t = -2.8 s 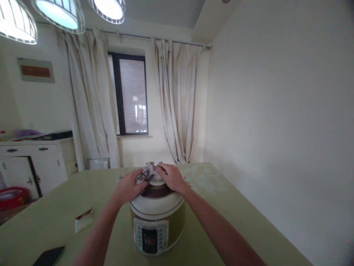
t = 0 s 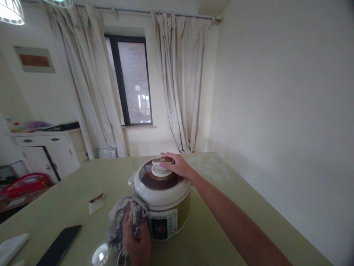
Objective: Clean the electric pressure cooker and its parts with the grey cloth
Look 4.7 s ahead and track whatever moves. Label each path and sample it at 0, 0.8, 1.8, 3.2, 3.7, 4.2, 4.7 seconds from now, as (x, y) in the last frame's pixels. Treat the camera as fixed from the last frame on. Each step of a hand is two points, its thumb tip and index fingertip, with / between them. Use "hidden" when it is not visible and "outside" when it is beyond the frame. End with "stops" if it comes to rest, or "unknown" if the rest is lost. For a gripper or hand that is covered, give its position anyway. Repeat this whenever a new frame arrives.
grey patterned cloth: (126, 218) hidden (165, 195) (161, 240) (186, 192) (163, 168) (168, 166)
white and green electric pressure cooker: (163, 198) (162, 194) (166, 196) (160, 206) (160, 206) (165, 196) (169, 184)
right hand: (159, 164)/(158, 159) (165, 157)/(160, 159) (169, 161)/(166, 156) outside/(166, 236) (187, 194)/(191, 177) (167, 176)/(172, 163) (173, 175)/(174, 162)

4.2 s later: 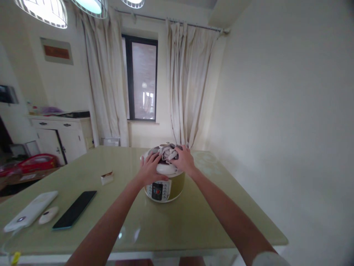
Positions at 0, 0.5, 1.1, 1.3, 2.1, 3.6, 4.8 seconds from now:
grey patterned cloth: (165, 154) (169, 153) (180, 153) (183, 148) (182, 151) (180, 163) (183, 156)
white and green electric pressure cooker: (164, 175) (168, 168) stops
left hand: (166, 178)/(162, 154) (172, 168)/(167, 149) (170, 143)/(169, 139) stops
right hand: (168, 159)/(172, 150) (172, 160)/(174, 151) (182, 159)/(177, 153) (184, 149)/(182, 145) (182, 146)/(181, 141) (175, 175)/(177, 164) (182, 147)/(184, 146)

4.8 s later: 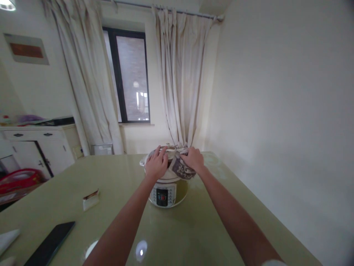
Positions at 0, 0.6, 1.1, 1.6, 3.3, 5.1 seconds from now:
grey patterned cloth: (182, 164) (183, 169) (183, 183) (174, 174) (146, 195) hidden
left hand: (165, 155)/(166, 147) (165, 155)/(166, 147) (164, 155)/(166, 147) (163, 158)/(166, 148) (143, 186)/(141, 178) unknown
right hand: (180, 154)/(183, 151) (182, 162)/(181, 156) (178, 200)/(175, 187) (165, 197)/(160, 186) (161, 150)/(163, 148) (165, 148)/(162, 147)

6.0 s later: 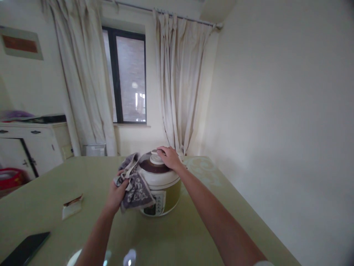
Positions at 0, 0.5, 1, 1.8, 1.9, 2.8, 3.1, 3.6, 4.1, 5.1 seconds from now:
grey patterned cloth: (134, 186) (149, 165) (152, 165) (158, 173) (160, 174) (156, 168) (156, 174) (163, 189) (166, 213) (144, 196)
white and green electric pressure cooker: (161, 184) (162, 185) (161, 184) (159, 184) (160, 184) (158, 182) (161, 182) (156, 175) (158, 180) (158, 178)
left hand: (131, 174)/(130, 169) (149, 173)/(150, 166) (150, 155)/(150, 155) (164, 177)/(165, 170) (162, 167)/(162, 163) (150, 161)/(150, 158) (157, 169)/(152, 166) (161, 199)/(162, 200) (166, 220)/(167, 223) (155, 206)/(152, 192)

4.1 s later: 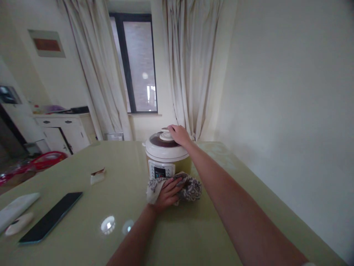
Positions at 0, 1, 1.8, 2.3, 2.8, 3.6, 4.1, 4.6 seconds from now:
grey patterned cloth: (177, 188) (156, 172) (153, 160) (157, 158) (160, 151) (156, 145) (150, 175) (180, 186)
left hand: (177, 194)/(178, 197) (166, 182)/(163, 169) (148, 156)/(144, 145) (161, 172)/(159, 153) (153, 143)/(155, 137) (151, 138)/(150, 138) (153, 172)/(149, 163) (177, 189)/(182, 182)

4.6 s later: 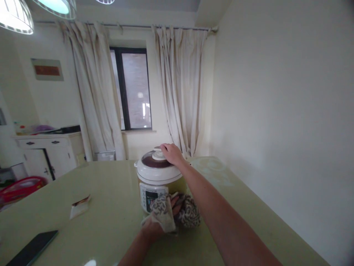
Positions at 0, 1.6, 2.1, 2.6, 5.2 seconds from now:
grey patterned cloth: (174, 211) (146, 198) (142, 205) (137, 201) (185, 216)
white and green electric pressure cooker: (162, 181) (162, 179) (163, 183) (164, 188) (162, 185)
left hand: (171, 215)/(176, 206) (152, 203)/(148, 197) (148, 209)/(145, 201) (141, 200)/(141, 192) (183, 242)/(184, 225)
right hand: (161, 145)/(159, 148) (159, 146)/(158, 148) (156, 150)/(159, 148) (157, 149)/(157, 152) (190, 211)/(190, 201)

